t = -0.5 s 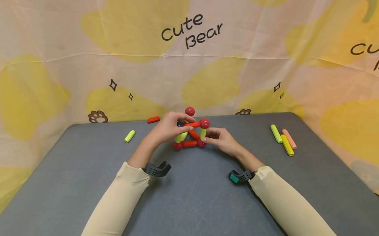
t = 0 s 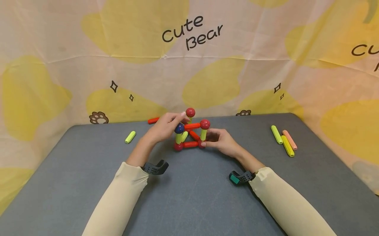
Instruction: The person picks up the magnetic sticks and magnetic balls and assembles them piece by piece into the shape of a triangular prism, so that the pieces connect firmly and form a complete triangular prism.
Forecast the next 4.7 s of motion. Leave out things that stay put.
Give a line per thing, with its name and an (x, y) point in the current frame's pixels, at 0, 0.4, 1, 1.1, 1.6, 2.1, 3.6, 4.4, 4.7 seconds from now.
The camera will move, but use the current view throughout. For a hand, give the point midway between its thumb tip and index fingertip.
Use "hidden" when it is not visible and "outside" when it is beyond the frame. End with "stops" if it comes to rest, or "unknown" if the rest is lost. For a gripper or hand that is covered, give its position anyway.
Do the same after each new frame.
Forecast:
short red magnetic stick: (192, 126) (193, 128) (195, 124) (193, 122) (197, 120) (200, 113) stops
short red magnetic stick: (154, 121) (154, 121) (154, 121) (154, 121) (154, 121) (154, 121) (156, 120) (170, 105) (183, 111)
left hand: (186, 120) (180, 122) (178, 128) (176, 127) (179, 130) (179, 130) (157, 122) (171, 107) (183, 111)
right hand: (199, 142) (199, 142) (201, 137) (195, 141) (189, 145) (196, 136) stops

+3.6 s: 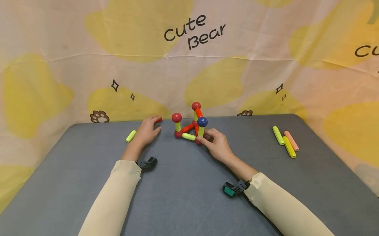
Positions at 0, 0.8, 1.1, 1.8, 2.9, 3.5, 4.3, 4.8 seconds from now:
short red magnetic stick: (199, 113) (199, 113) (199, 113) (199, 113) (198, 111) (200, 110) (192, 108) (191, 107)
short red magnetic stick: (158, 120) (172, 105) (184, 111) (188, 120) (192, 120) (199, 118) (202, 114) (202, 111)
left hand: (158, 121) (172, 106) (185, 111) (190, 122) (183, 129) (191, 134) (197, 134) (185, 128)
right hand: (196, 137) (196, 137) (196, 137) (195, 137) (199, 135) (207, 129) (200, 130) (201, 132)

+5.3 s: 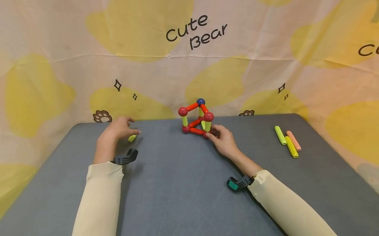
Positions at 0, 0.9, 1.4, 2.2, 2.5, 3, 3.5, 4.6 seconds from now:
short red magnetic stick: (192, 107) (193, 107) (190, 108) (186, 110) stops
short red magnetic stick: (204, 109) (204, 109) (199, 111) (196, 113) (196, 113) (198, 111) stops
short lime green magnetic stick: (133, 137) (169, 111) (186, 114) (192, 120) stops
left hand: (135, 127) (170, 112) (188, 116) (194, 121) (194, 122) (182, 119) (180, 120) (179, 119)
right hand: (204, 131) (204, 131) (202, 132) (200, 134) (199, 134) (202, 133) (203, 131) (263, 122)

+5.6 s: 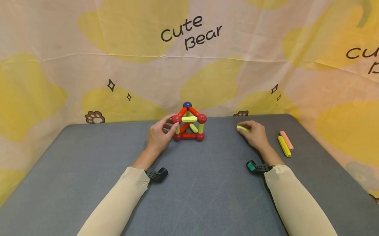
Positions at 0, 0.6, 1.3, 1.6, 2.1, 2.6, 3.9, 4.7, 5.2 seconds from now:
magnetic stick and ball structure: (189, 124) (191, 124) (197, 123) stops
short red magnetic stick: (182, 111) (184, 113) (190, 114) (190, 114) (189, 114) (190, 114) (194, 119) stops
short red magnetic stick: (194, 111) (195, 111) (201, 113) (201, 112) (201, 112) (202, 114) (193, 111) (188, 112) (188, 112)
short lime green magnetic stick: (189, 119) (192, 119) (200, 121) (200, 121) (198, 120) (197, 122) (203, 113) (198, 110) (198, 111)
long lime green magnetic stick: (243, 129) (209, 125) (201, 130) (202, 130) (197, 134) (197, 132) hidden hidden hidden
left hand: (174, 120) (178, 121) (186, 125) (185, 125) (183, 122) (182, 122) (179, 117) (183, 120) (183, 120)
right hand: (236, 127) (202, 123) (192, 130) (195, 128) (198, 133) (199, 135) (202, 127) (202, 128) (209, 129)

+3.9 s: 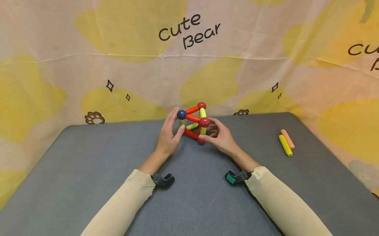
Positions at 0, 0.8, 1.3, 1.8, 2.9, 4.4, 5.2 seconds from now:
long yellow magnetic stick: (285, 145) (285, 145) (285, 145) (285, 145) (256, 136) (195, 130) (195, 132)
right hand: (202, 126) (202, 128) (208, 129) (255, 133) (256, 135) (191, 129) (198, 131)

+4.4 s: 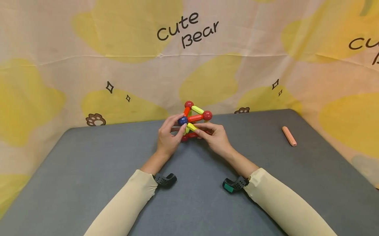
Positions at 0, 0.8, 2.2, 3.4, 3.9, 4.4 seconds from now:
short red magnetic stick: (195, 118) (196, 120) (196, 117) (199, 111) stops
short red magnetic stick: (187, 111) (189, 112) (185, 112) (195, 120) stops
short lime green magnetic stick: (197, 109) (200, 111) (195, 108) (188, 113) stops
long pink magnetic stick: (289, 136) (289, 136) (289, 136) (289, 136) (289, 136) (272, 133)
right hand: (192, 129) (199, 130) (204, 123) (212, 122) (263, 128) (270, 130)

